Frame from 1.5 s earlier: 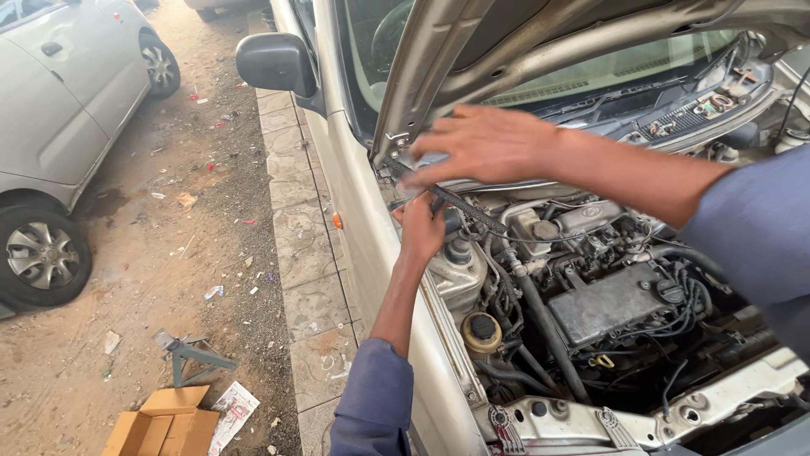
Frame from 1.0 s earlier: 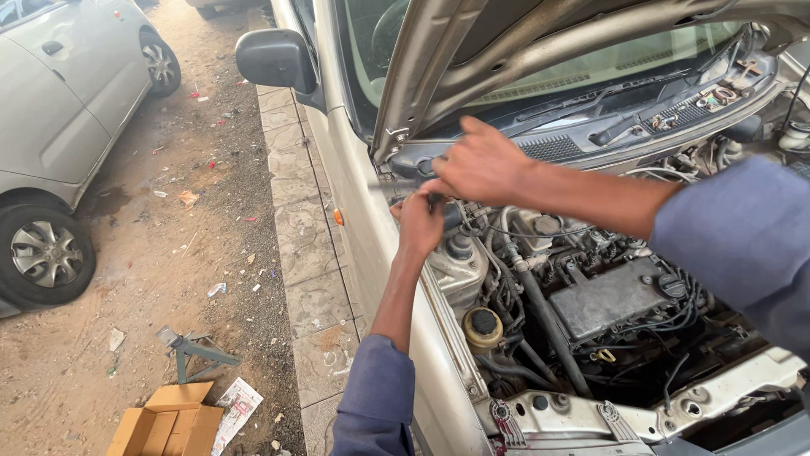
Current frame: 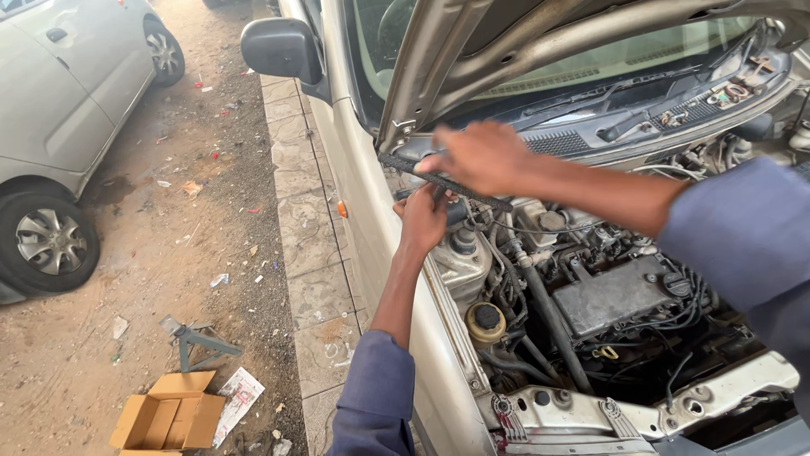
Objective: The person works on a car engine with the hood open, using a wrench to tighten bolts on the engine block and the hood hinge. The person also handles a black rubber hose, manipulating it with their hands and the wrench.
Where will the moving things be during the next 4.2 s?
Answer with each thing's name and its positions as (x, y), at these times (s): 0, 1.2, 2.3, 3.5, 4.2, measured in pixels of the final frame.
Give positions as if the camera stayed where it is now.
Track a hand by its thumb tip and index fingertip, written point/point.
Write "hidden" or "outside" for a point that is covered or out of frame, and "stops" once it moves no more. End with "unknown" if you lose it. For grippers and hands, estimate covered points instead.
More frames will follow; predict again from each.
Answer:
T-handle socket wrench with black grip: (440, 185) (434, 185) (428, 191) (426, 203) (437, 198)
right hand: (427, 168)/(451, 154) (466, 178)/(414, 197) (481, 164)/(423, 207) (438, 187)/(416, 182) (463, 181)/(428, 195)

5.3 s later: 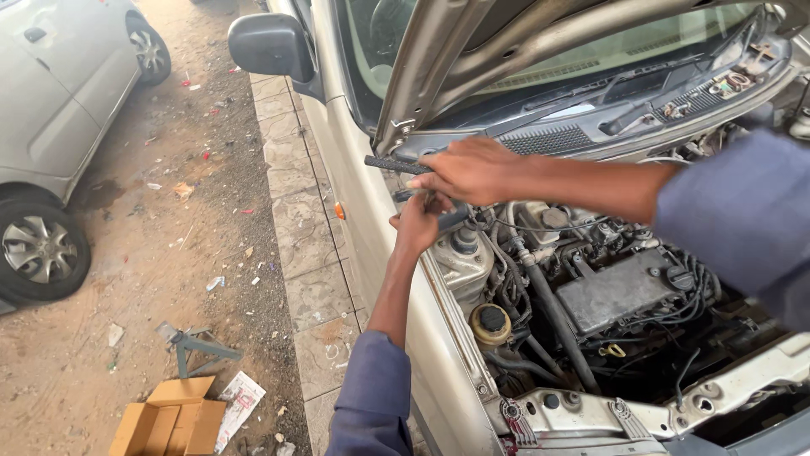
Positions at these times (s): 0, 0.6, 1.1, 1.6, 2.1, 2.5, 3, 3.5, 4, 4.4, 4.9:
T-handle socket wrench with black grip: (429, 177) (453, 194) (424, 183) (425, 197) (427, 190) (440, 189) (431, 194) (418, 200) (425, 193) (411, 199) (425, 211)
left hand: (435, 203)/(448, 190) (440, 222)/(459, 219) (440, 193)/(447, 187) (445, 202)/(459, 204) (446, 204)/(451, 194) (457, 207)/(467, 202) (441, 207)/(456, 208) (441, 208)/(455, 206) (436, 212)/(452, 214) (438, 211)/(453, 215) (448, 222)/(464, 234)
right hand: (411, 190)/(412, 168) (487, 172)/(433, 200) (412, 190)/(439, 182) (477, 155)/(437, 205) (437, 207)/(449, 176) (455, 198)/(466, 181) (469, 170)/(433, 196) (436, 207)/(455, 188) (475, 149)/(418, 210) (447, 159)/(407, 218) (455, 179)/(420, 228)

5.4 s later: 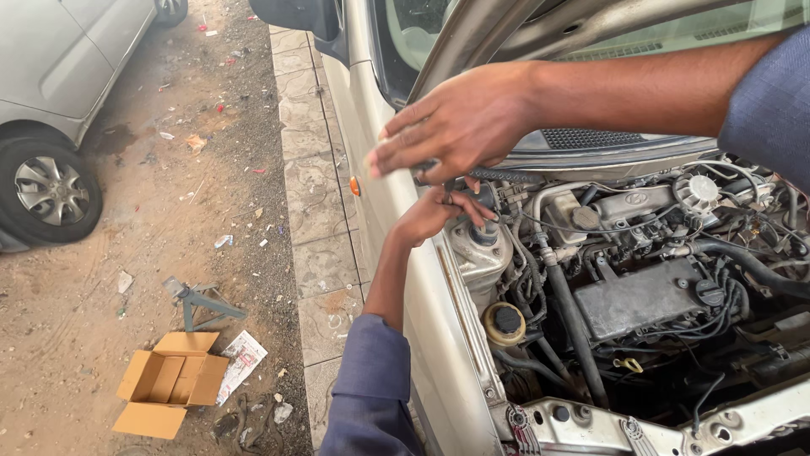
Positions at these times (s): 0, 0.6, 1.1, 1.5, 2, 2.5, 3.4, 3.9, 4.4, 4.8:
T-handle socket wrench with black grip: (453, 180) (483, 188) (481, 195) (452, 191) (450, 193) (447, 204) (464, 173) (466, 181) stops
left hand: (462, 213)/(479, 207) (474, 218)/(488, 228) (474, 214)/(488, 219) (468, 206)/(487, 210) (465, 198)/(476, 218) (475, 215)/(479, 231) (472, 177)/(473, 171) (486, 192)/(498, 200) (466, 193)/(453, 164) (581, 235)/(553, 177)
right hand: (468, 153)/(440, 163) (511, 210)/(500, 181) (491, 182)/(454, 198) (459, 202)/(490, 188) (525, 159)/(461, 221) (479, 180)/(444, 216) (469, 167)/(428, 172) (471, 203)/(448, 164) (456, 199)/(455, 165) (454, 185)/(468, 158)

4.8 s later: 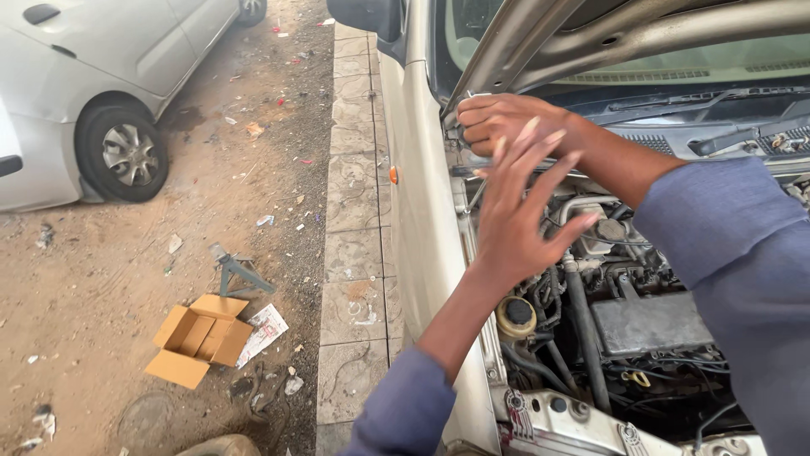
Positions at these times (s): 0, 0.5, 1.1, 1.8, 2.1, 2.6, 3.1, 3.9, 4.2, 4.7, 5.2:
left hand: (591, 217)/(571, 160) (565, 190)/(572, 145) (541, 191)/(569, 157) (542, 198)/(585, 168) (538, 209)/(557, 186) (538, 204)/(555, 196) (523, 208)/(533, 202) (525, 212)/(545, 184) (512, 199)/(482, 150) (511, 187)/(483, 157) (487, 188)/(484, 167)
right hand: (483, 170)/(500, 146) (484, 162)/(490, 144) (470, 159)/(484, 146) (494, 157)/(474, 145) (499, 157)/(484, 143) (470, 157)/(488, 150) (468, 152)/(485, 149) (506, 171)/(486, 151) (498, 167)/(482, 146) (499, 162)/(494, 135) (494, 155)/(495, 139)

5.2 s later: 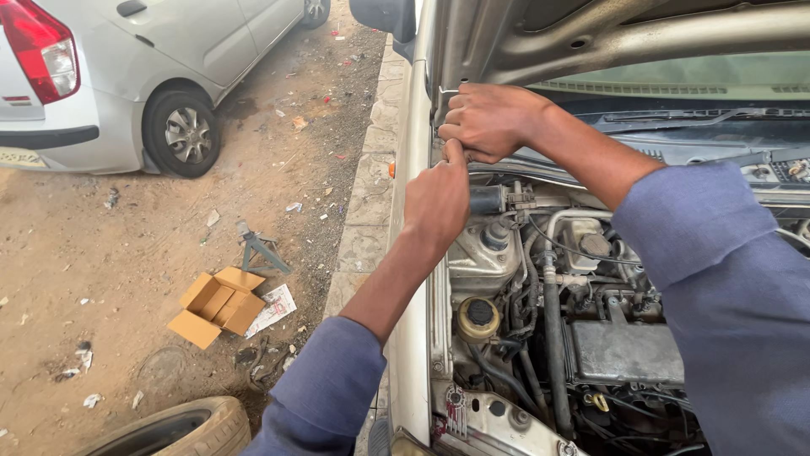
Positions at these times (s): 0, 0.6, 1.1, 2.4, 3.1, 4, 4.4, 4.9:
T-handle socket wrench with black grip: (456, 155) (447, 153) (488, 173) outside outside outside outside outside
left hand: (449, 182)/(446, 161) (430, 167)/(436, 140) (455, 129)/(473, 108) (363, 430)/(363, 422) outside outside outside/(809, 436) outside/(773, 405)
right hand: (463, 152)/(466, 137) (449, 156)/(453, 126) (484, 195)/(467, 177) outside outside outside outside outside

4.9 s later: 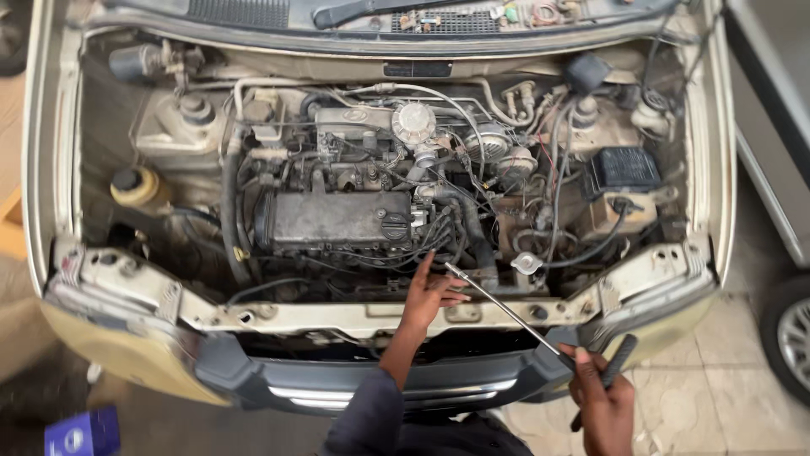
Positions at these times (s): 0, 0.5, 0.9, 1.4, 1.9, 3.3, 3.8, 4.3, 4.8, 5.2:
T-handle socket wrench with black grip: (525, 327) (565, 258) (488, 206) (453, 205) (438, 185) (430, 214) (428, 217) (416, 193) (418, 198) (412, 179)
left hand: (446, 277)/(433, 255) (425, 320)/(424, 308) (400, 308)/(402, 299) (372, 290)/(378, 285) (383, 270)/(388, 266) (437, 230)/(429, 210) (443, 228)/(445, 223) (466, 224)/(455, 214) (418, 221)/(418, 218) (409, 209)/(407, 181)
right hand: (583, 355)/(565, 353) (602, 256)/(588, 259) (488, 213)/(499, 221) (458, 217)/(462, 214) (445, 193)/(454, 201) (437, 214)/(447, 214) (425, 205)/(404, 207) (428, 206)/(421, 186) (443, 195)/(424, 187) (446, 195)/(428, 183)

